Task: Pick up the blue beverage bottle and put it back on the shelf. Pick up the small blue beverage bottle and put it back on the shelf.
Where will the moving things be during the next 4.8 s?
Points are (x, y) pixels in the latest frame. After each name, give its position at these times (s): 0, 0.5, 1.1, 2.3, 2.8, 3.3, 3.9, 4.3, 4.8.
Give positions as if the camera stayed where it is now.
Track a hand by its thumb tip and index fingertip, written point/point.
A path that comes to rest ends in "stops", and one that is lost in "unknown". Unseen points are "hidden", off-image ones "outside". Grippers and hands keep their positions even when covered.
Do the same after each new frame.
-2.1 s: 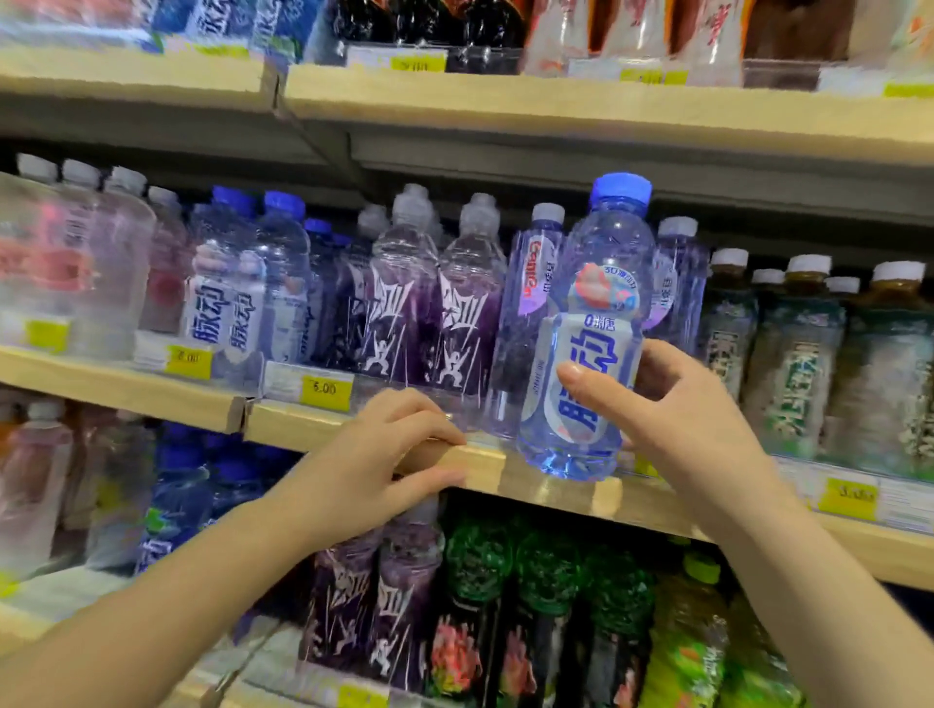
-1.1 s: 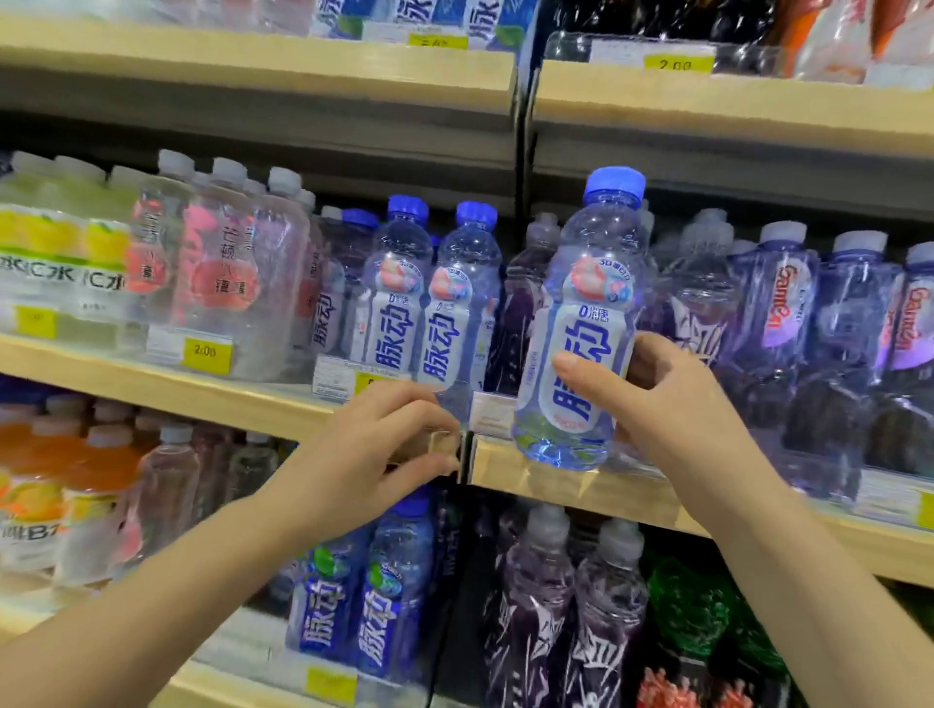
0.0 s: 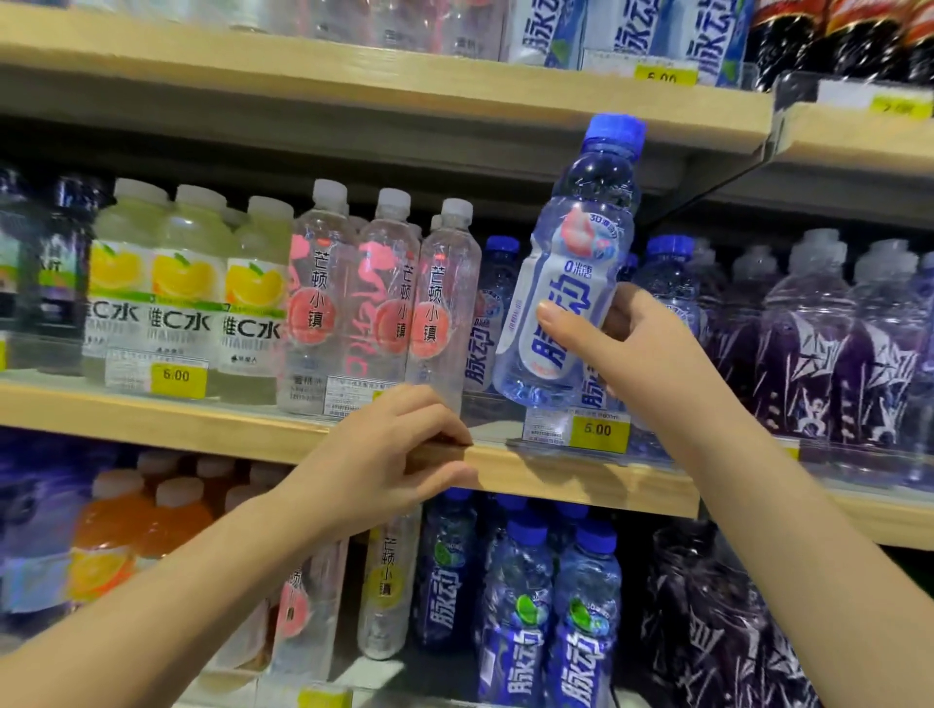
large blue bottle with peach label: (572, 270) (525, 268) (508, 301) (512, 327) stops
left hand: (472, 469)/(466, 442) (473, 468)/(468, 443) (475, 469)/(469, 443) (474, 471)/(469, 445) (485, 469)/(478, 446) (559, 480)/(548, 453) (580, 484)/(573, 458) (603, 547)/(607, 496) outside/(919, 680)
right hand: (548, 301)/(560, 300) (498, 319)/(519, 291) (489, 340)/(537, 328) (524, 345)/(545, 332) (658, 312)/(707, 292) (666, 331)/(690, 326) (653, 388)/(686, 344) (692, 484)/(701, 420) outside

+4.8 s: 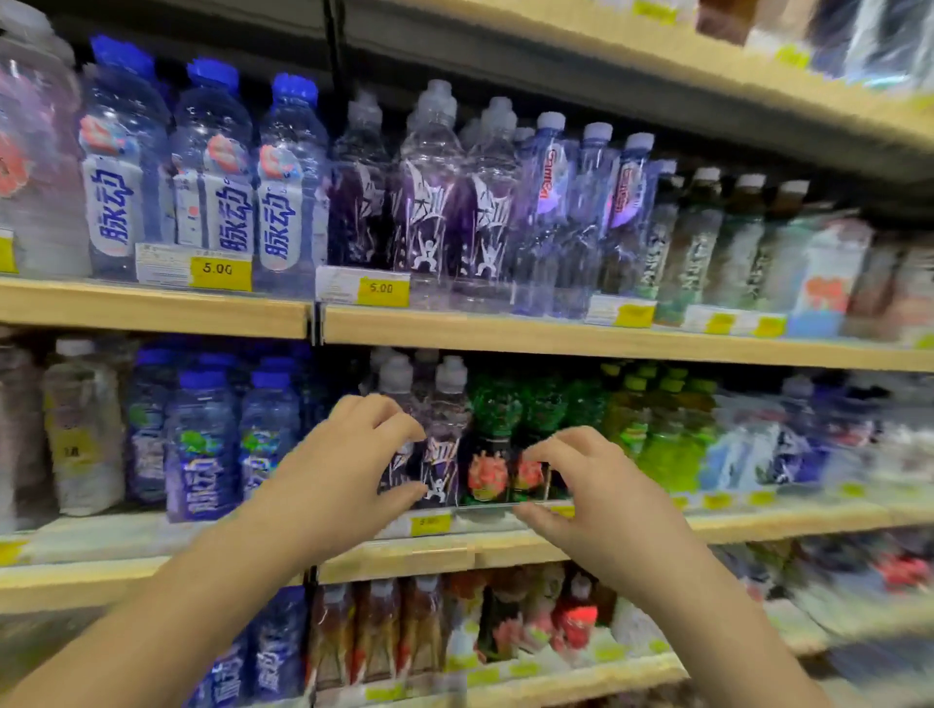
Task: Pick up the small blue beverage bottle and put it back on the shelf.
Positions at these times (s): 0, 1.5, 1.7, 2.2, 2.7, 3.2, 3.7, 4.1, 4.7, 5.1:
small blue bottle with lime label: hidden (796, 438) (796, 438) (796, 438) (796, 438) (801, 441) (822, 442) (838, 431) (826, 445) (785, 462)
left hand: (435, 481)/(434, 428) (863, 464)/(842, 437) (873, 463)/(850, 439) (868, 426)/(838, 397) (837, 413)/(819, 375) (864, 422)/(835, 404) (906, 430)/(863, 402) (927, 404)/(886, 385) (912, 412)/(879, 398) (879, 419)/(838, 405)
right hand: (512, 497)/(518, 442) (864, 484)/(852, 464) (869, 495)/(850, 475) (869, 516)/(853, 505) (858, 538)/(847, 517) (857, 525)/(847, 517) (857, 527)/(844, 514) (860, 531)/(845, 514) (830, 544)/(828, 529) (797, 539)/(784, 521)

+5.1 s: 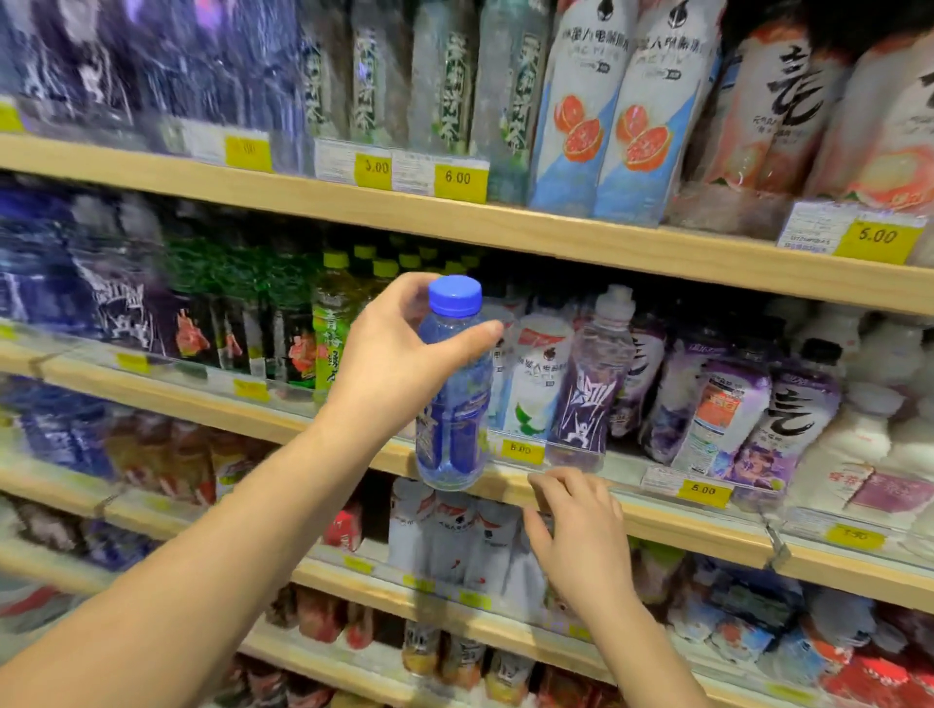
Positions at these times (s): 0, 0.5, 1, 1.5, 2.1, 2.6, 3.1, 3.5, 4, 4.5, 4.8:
small blue bottle with lime label: (454, 385) (288, 357) (185, 329) outside outside outside outside outside outside outside outside
left hand: (499, 325)/(464, 297) (289, 287)/(276, 269) (178, 258)/(168, 250) outside outside outside outside outside outside outside outside
right hand: (530, 512)/(533, 486) (421, 487)/(421, 462) (280, 453)/(287, 426) (172, 422)/(185, 399) (61, 393)/(92, 377) (2, 373)/(25, 361) outside/(2, 350) stops

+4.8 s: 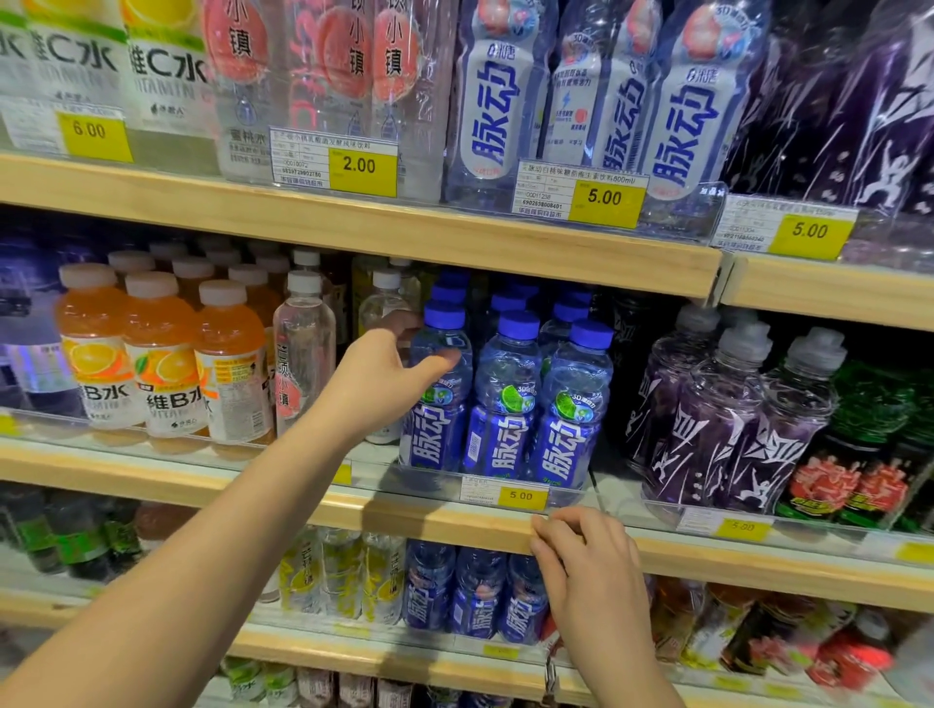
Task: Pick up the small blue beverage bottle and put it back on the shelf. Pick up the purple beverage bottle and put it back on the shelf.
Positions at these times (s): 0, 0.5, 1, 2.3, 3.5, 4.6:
left hand: (454, 349)/(426, 338) (456, 353)/(410, 370) (451, 384)/(412, 368) outside outside outside
right hand: (537, 553)/(537, 531) (537, 550)/(538, 535) (535, 546)/(536, 533) outside outside outside

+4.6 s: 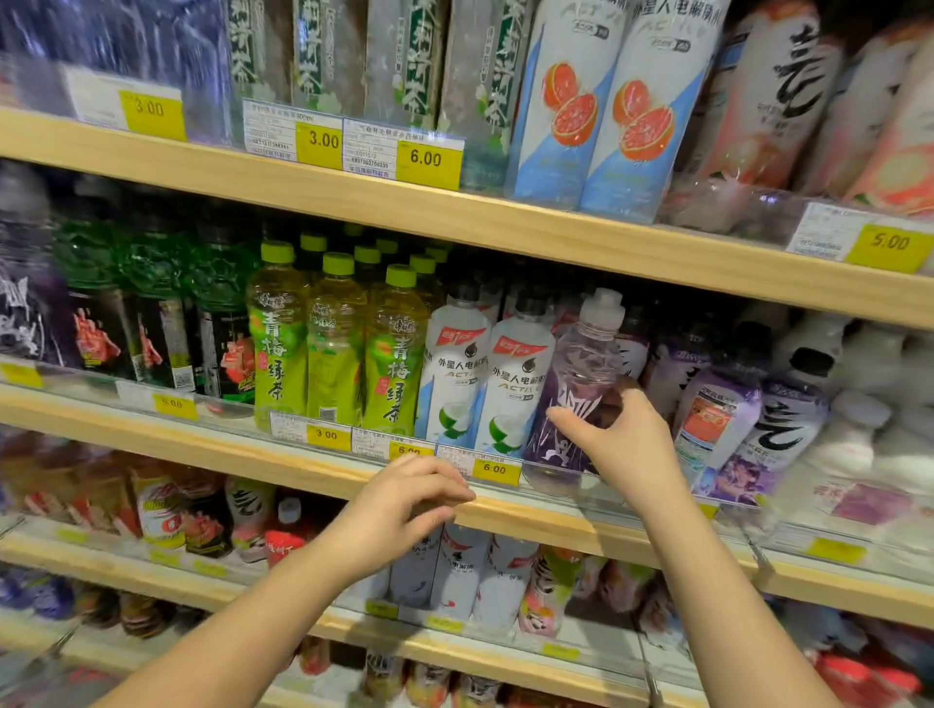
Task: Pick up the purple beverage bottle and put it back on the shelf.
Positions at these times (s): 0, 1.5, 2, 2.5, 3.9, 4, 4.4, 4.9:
purple bottle with white cap: (575, 394) (405, 427) (203, 409) (76, 382) outside outside outside outside
left hand: (458, 512)/(476, 496) (295, 474)/(321, 464) (188, 457)/(225, 442) (99, 436)/(122, 418) outside outside outside outside
right hand: (553, 407)/(590, 399) (381, 423)/(421, 401) (175, 408)/(240, 399) (47, 378)/(118, 373) outside outside outside outside

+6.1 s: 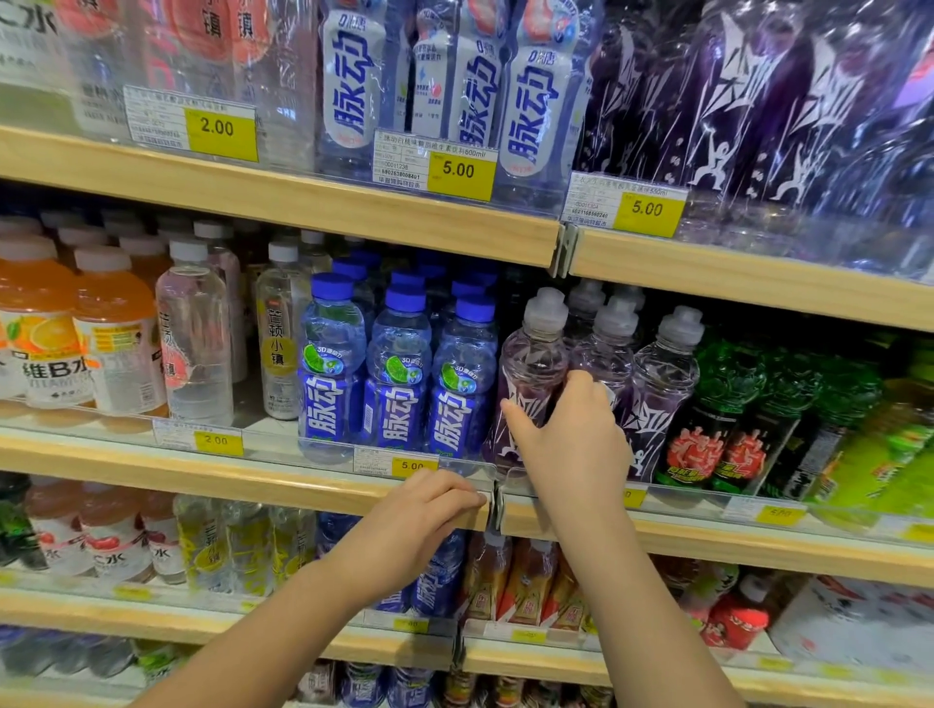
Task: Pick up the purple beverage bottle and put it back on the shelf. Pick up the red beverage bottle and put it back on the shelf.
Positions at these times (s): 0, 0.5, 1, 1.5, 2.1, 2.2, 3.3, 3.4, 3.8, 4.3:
left hand: (460, 518)/(485, 493) (459, 519)/(484, 494) (461, 540)/(481, 500) (595, 660)/(585, 579) outside outside (808, 651)/(765, 600) (803, 649)/(769, 605) (770, 610)/(735, 593) (766, 607)/(749, 598)
right hand: (511, 396)/(566, 394) (516, 395)/(565, 400) (547, 484)/(572, 464) (687, 707)/(708, 636) outside outside outside/(822, 699) outside/(822, 703) outside/(813, 688) outside/(810, 679)

